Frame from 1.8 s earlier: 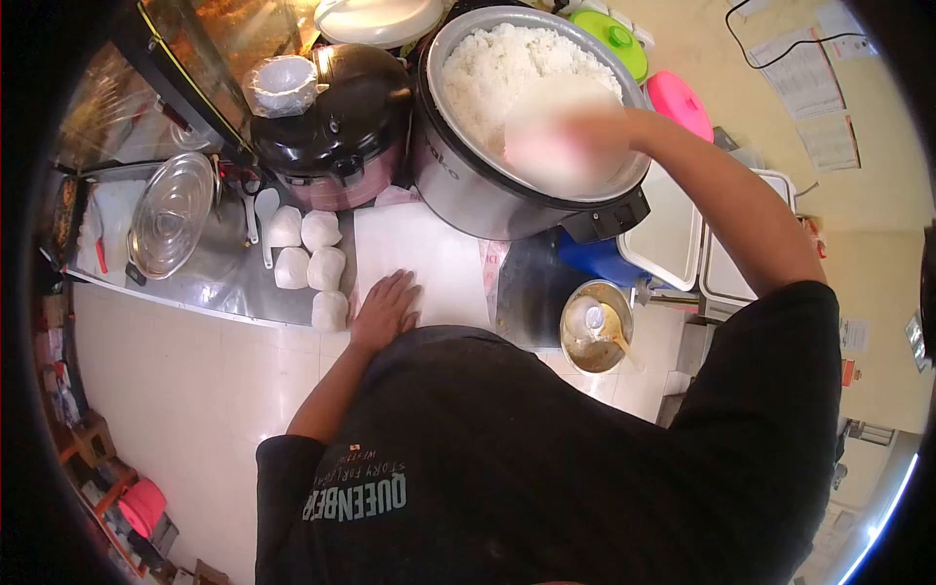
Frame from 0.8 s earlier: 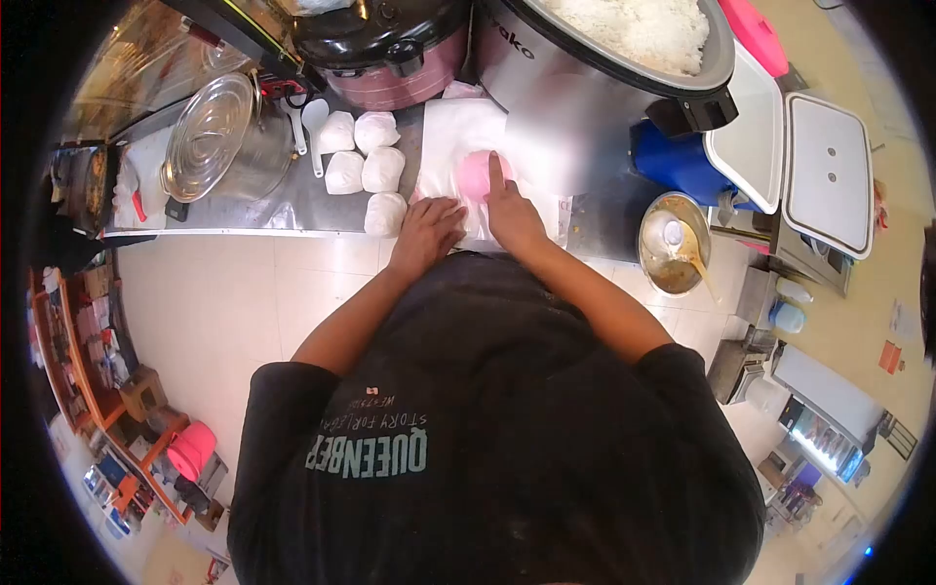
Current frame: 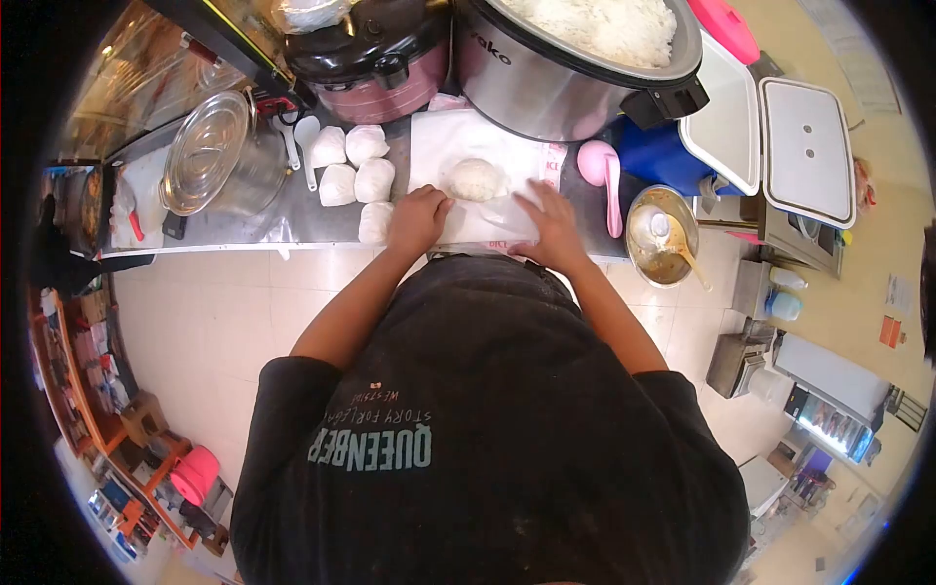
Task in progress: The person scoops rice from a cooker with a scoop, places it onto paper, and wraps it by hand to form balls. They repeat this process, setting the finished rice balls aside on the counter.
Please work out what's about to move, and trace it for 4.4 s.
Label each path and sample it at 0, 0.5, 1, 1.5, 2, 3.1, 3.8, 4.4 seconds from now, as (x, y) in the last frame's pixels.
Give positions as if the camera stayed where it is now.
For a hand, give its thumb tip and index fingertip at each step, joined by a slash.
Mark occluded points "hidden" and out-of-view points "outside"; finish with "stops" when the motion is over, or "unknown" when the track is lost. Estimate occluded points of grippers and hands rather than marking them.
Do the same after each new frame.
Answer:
white paper rice wrapper: (477, 184) (484, 204) (488, 207) (487, 199) (486, 196) (489, 203) (487, 215) (504, 221)
round portion of white rice: (475, 180) (487, 201) (490, 209) (488, 194) (487, 193) hidden hidden hidden
left hand: (449, 207)/(444, 208) (439, 240)/(440, 231) (437, 180)/(429, 198) (448, 167)/(443, 150) (452, 161)/(453, 151) (461, 179)/(466, 165) (445, 162)/(450, 139) (483, 229)/(507, 207)
right hand: (523, 232)/(526, 192) (546, 237)/(543, 228) (541, 197)/(550, 215) (538, 182)/(546, 166) (523, 175)/(522, 147) (529, 175)/(527, 164) (564, 218)/(559, 209) (544, 218)/(544, 199)

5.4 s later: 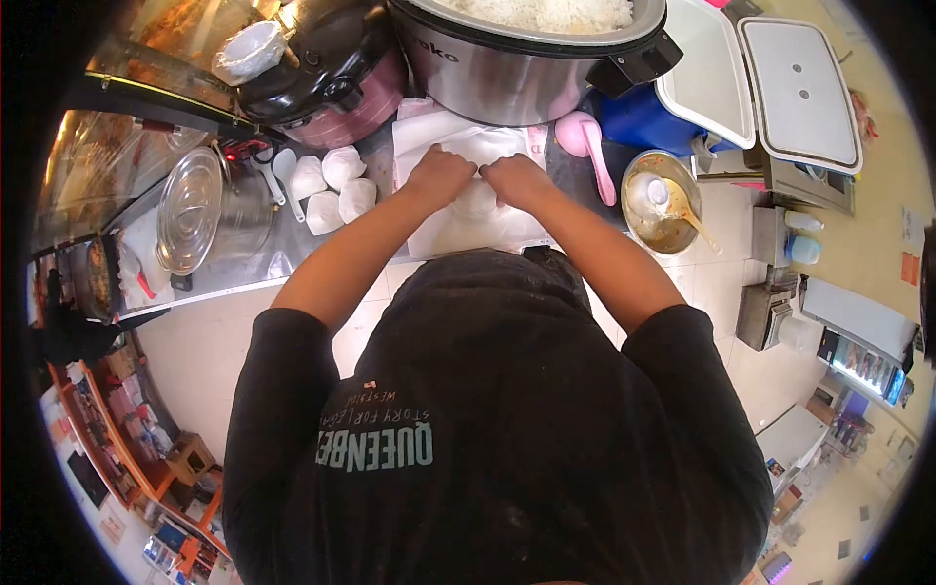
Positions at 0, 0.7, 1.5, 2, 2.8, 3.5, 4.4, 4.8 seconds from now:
pink rice scoop: (584, 143) (584, 143) (584, 143) (584, 143) (550, 50) (491, 10) outside (493, 17)
white paper rice wrapper: (477, 208) (476, 207) (438, 192) (320, 261) (332, 248) stops
left hand: (458, 180)/(460, 181) (444, 219)/(445, 205) (430, 214)/(417, 151) (318, 274)/(301, 252) (462, 214)/(462, 183) stops
right hand: (500, 196)/(492, 182) (500, 229)/(496, 199) (434, 222)/(423, 176) (441, 202)/(440, 167) (593, 74)/(584, 13) (518, 9)/outside outside (533, 11)/(534, 5)

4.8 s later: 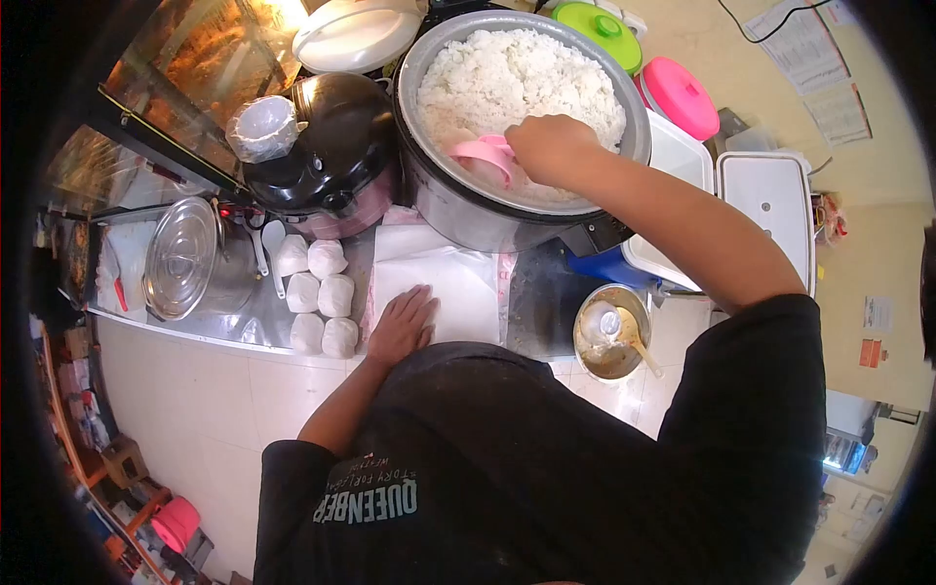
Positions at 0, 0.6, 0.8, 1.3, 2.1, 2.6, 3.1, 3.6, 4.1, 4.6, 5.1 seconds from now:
pink rice scoop: (488, 155) (557, 138) (535, 211) (429, 303) (546, 288) (554, 283) stops
white paper rice wrapper: (439, 300) (439, 300) (439, 300) (439, 300) (439, 300) (437, 297) (437, 302) (444, 315) (442, 312) (445, 310) (443, 320)
round portion of white rice: hidden (531, 131) (504, 195) (461, 257) (429, 305) (429, 305) (429, 305) (440, 337) (440, 327) stops
left hand: (429, 327)/(433, 299) (429, 327)/(434, 301) (419, 332)/(423, 310) (406, 356)/(411, 342) (404, 355)/(407, 346) (400, 341)/(397, 338) (390, 328)/(392, 325) (396, 360)/(392, 356) (391, 318)/(389, 330) (420, 288)/(418, 260) (416, 305)/(417, 295)
right hand: (526, 159)/(528, 150) (575, 170)/(574, 168) (533, 258)/(524, 253) (457, 334)/(442, 297) (534, 325)/(559, 297) (484, 338)/(489, 330) (487, 329)/(490, 325) (498, 363)/(498, 357) (495, 326)/(503, 338) (500, 293)/(505, 282) (493, 298)/(495, 283)

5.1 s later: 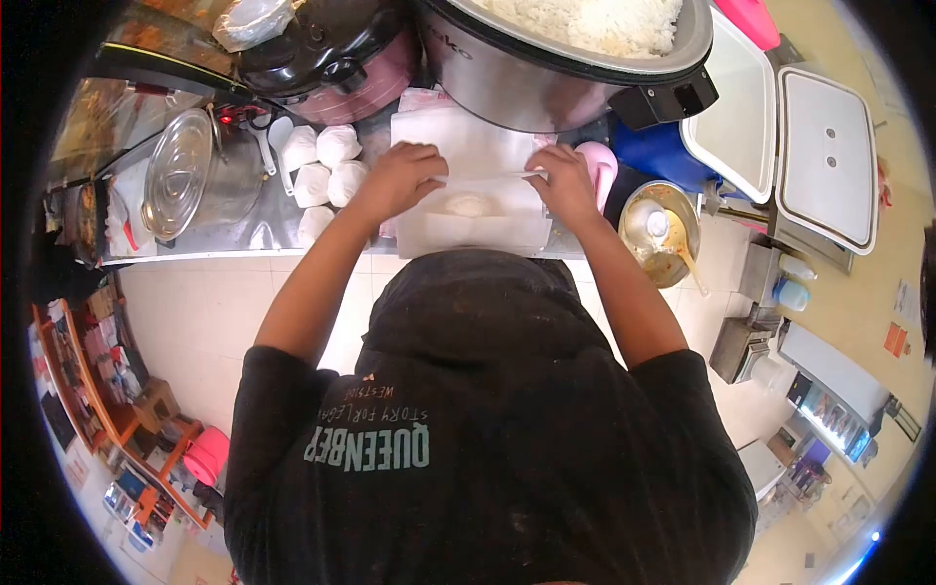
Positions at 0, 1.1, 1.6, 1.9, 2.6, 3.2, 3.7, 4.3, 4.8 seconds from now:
white paper rice wrapper: (471, 209) (488, 224) (477, 226) (467, 221) (470, 211) (471, 215) (469, 209) (444, 229) (286, 228)
left hand: (438, 186)/(439, 174) (461, 234)/(484, 197) (446, 258)/(468, 233) (436, 244)/(437, 226) (453, 191)/(457, 183) (444, 218)/(447, 205) (446, 206)/(456, 176) (436, 264)/(436, 194) (281, 251)/(263, 227)
right hand: (528, 181)/(530, 163) (547, 239)/(543, 228) (510, 260)/(498, 239) (490, 251)/(495, 233) (496, 209)/(491, 188) (500, 227)/(495, 212) (490, 237)/(492, 210) (434, 217)/(408, 204) (450, 191)/(438, 190)

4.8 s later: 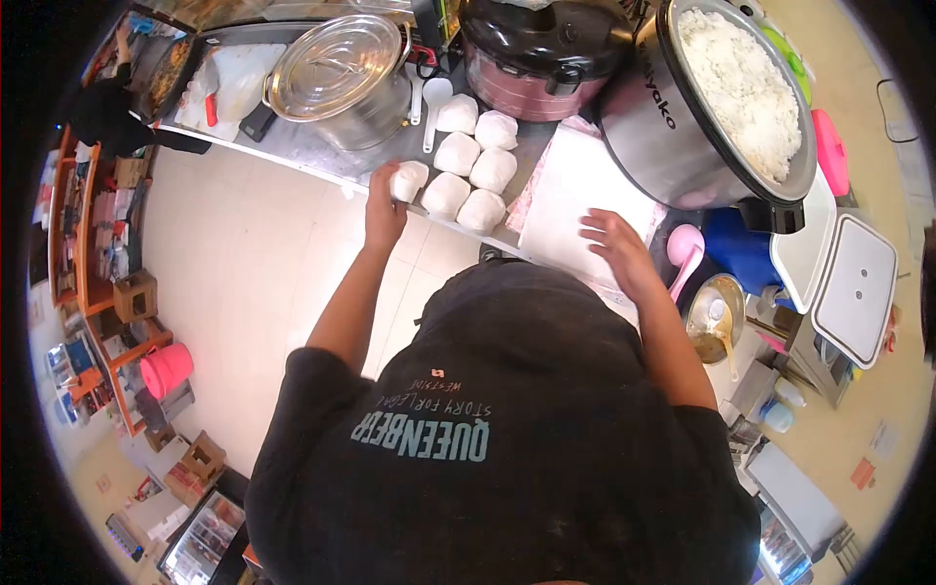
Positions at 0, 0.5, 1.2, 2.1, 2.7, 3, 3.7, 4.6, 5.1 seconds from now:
pink rice scoop: (686, 252) (687, 248) (678, 250) (672, 251) (670, 253) (669, 252) (668, 249) (709, 270) (737, 324)
pair of white plastic rice paddles: (427, 102) (427, 102) (420, 85) (409, 92) (421, 78) outside outside (626, 196) (692, 260)
left hand: (397, 199)/(398, 167) (407, 175)/(408, 154) (403, 112)/(402, 112) (383, 110)/(378, 99) (401, 93)/(399, 74) (401, 35)/(373, 1) outside (613, 212)/(624, 189) (637, 255)/(648, 220)
right hand: (611, 220)/(589, 214) (668, 275)/(704, 252) (670, 280)/(701, 257) (665, 278)/(693, 255) (664, 281)/(686, 258) (662, 280)/(683, 259) (662, 276)/(684, 261) (698, 297)/(715, 289) (731, 338)/(746, 326)

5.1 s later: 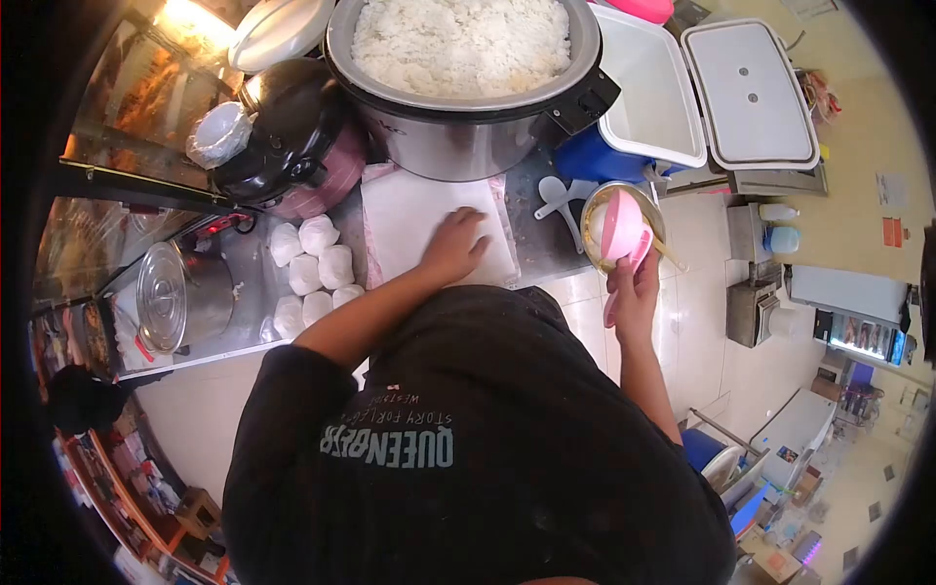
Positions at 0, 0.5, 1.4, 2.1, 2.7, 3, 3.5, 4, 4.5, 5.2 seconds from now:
pink rice scoop: (624, 237) outside (457, 77) (437, 36) (467, 84) (426, 10) (423, 75) (478, 61) (445, 16) (444, 80)
left hand: (489, 244)/(481, 205) (445, 271)/(433, 237) (434, 271)/(424, 244) stops
right hand: (620, 259)/(632, 234) outside (496, 83)/(476, 81) (467, 15)/(462, 4) (499, 79)/(491, 71) (460, 7)/outside (461, 73)/(466, 70) (504, 76)/(498, 68) (479, 16)/(476, 4) (489, 82)/(487, 73)

